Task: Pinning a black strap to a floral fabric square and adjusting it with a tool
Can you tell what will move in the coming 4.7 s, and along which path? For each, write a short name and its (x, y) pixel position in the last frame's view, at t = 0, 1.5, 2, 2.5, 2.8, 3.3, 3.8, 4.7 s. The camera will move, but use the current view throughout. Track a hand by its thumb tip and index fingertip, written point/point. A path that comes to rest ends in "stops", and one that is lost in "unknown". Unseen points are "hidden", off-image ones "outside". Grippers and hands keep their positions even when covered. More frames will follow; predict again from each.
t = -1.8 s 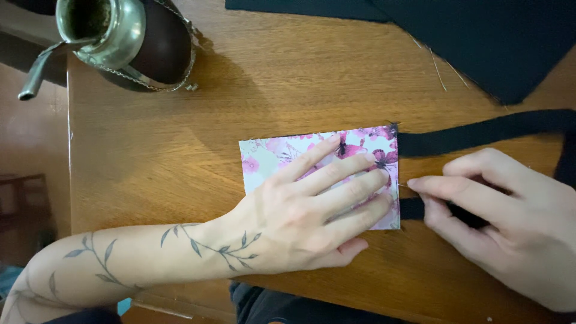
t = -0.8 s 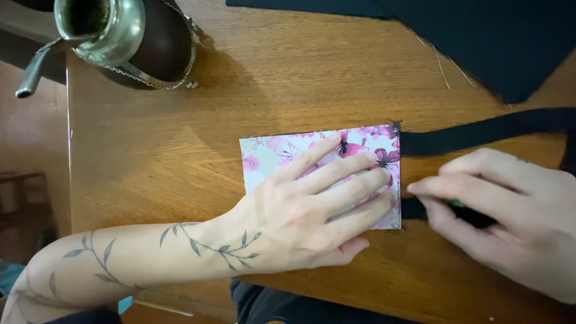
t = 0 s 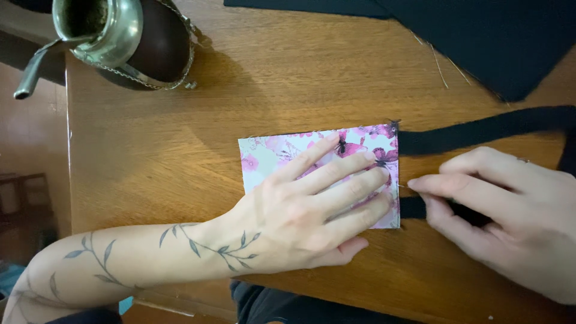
right hand: (425, 192)/(414, 181) (428, 188)/(414, 185) (420, 192)/(407, 186) (421, 197)/(407, 197) (430, 193)/(415, 194) (430, 195)/(416, 191) (422, 197)/(409, 195) (430, 192)/(417, 188)

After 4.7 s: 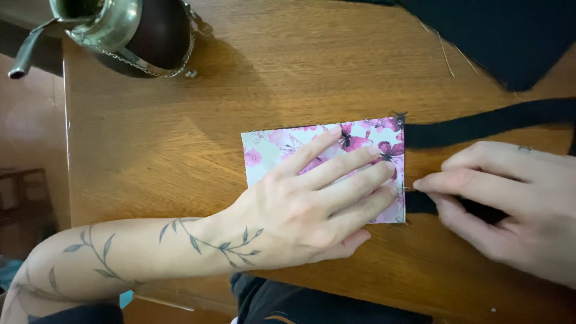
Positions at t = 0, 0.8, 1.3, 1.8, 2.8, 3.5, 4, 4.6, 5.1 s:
pink floral fabric square with black strap: (326, 174) (326, 174) (326, 174) (326, 174) (326, 174) (326, 174) (327, 172) (315, 166) (322, 162)
green-handled seam ripper: (464, 198) (461, 194) (468, 179) (463, 191) (469, 188) (449, 194) (466, 190) outside (547, 131)
left hand: (370, 226)/(392, 188) (374, 217)/(391, 190) (366, 216)/(390, 191) (368, 217)/(390, 191) (371, 205)/(380, 195) (370, 211)/(382, 197) (362, 224)/(385, 187) (364, 224)/(393, 187) (391, 262)/(411, 233)
right hand: (432, 186)/(419, 182) (425, 189)/(410, 187) (432, 174)/(420, 169) (433, 186)/(418, 181) (430, 189)/(417, 186) (411, 184)/(412, 173) (436, 197)/(434, 197) outside/(553, 89) (567, 144)/outside

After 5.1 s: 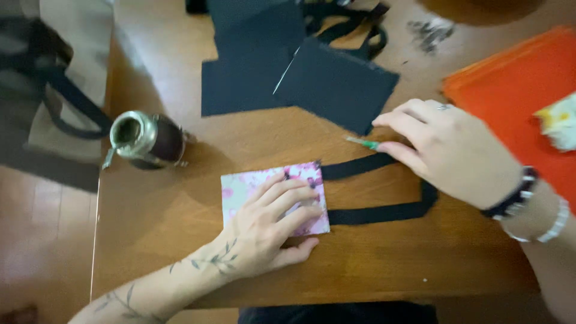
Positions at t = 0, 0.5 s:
green-handled seam ripper: (373, 146) (407, 148)
left hand: (318, 237)/(319, 212) (343, 235)/(339, 209)
right hand: (379, 149)/(379, 123) outside

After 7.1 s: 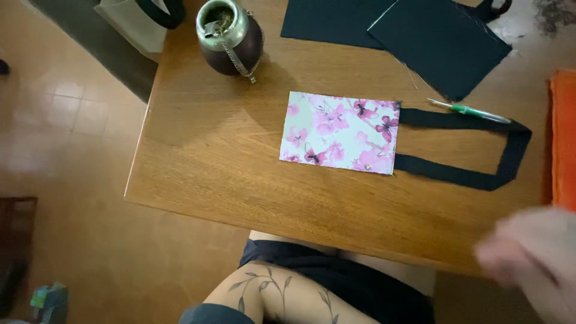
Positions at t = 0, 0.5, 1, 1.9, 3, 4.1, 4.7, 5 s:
green-handled seam ripper: (470, 111) (470, 111) (470, 111) (470, 111) (465, 125) (426, 158) stops
folded orange cloth: (565, 140) (565, 140) (565, 140) outside hidden hidden hidden hidden

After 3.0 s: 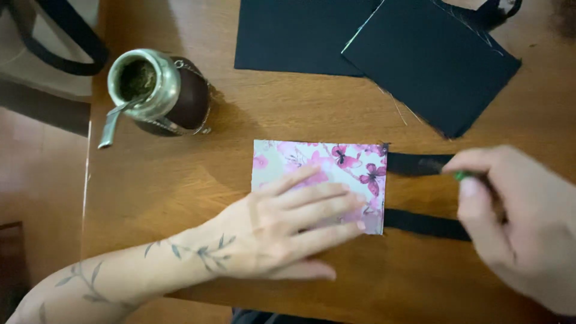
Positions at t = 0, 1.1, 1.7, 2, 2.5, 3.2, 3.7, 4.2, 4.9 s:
pink floral fabric square with black strap: (319, 186) (319, 186) (319, 186) (319, 186) (319, 186) (319, 186) (319, 186) (319, 186) (309, 222)
green-handled seam ripper: (465, 175) (420, 215) (424, 212) (422, 213) (419, 208) (405, 210) hidden hidden (423, 191)
left hand: (340, 277)/(359, 224) (345, 288)/(364, 205) (343, 285)/(362, 207) (344, 283)/(364, 206) (343, 280)/(364, 206) (341, 275)/(366, 208) (338, 280)/(363, 222) (342, 292)/(372, 231) outside
right hand: (465, 184)/(447, 165) (400, 208)/(397, 197) (401, 205)/(396, 193) (401, 205)/(396, 194) (397, 200)/(394, 189) (385, 199)/(382, 194) unknown

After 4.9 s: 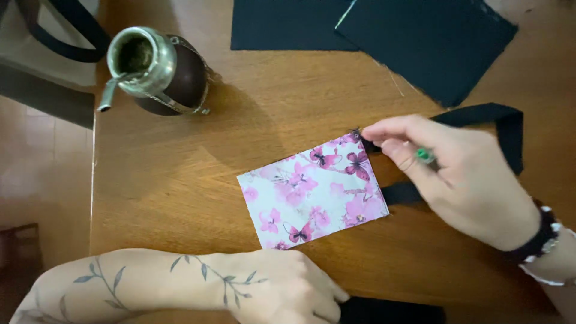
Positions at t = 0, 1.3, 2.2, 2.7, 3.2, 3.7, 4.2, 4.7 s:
pink floral fabric square with black strap: (313, 193) (303, 199) stops
green-handled seam ripper: (424, 156) (409, 173) (409, 177) (409, 178) (409, 178) (413, 178) (384, 209) (415, 209)
left hand: outside/(314, 318) (332, 273)/(355, 187) stops
right hand: (388, 146)/(371, 133) (388, 173)/(383, 166) (390, 171)/(382, 171) (390, 173)/(382, 173) (390, 172)/(383, 171) (388, 183)/(386, 170) (377, 203)/(361, 171) (398, 181)/(386, 168)

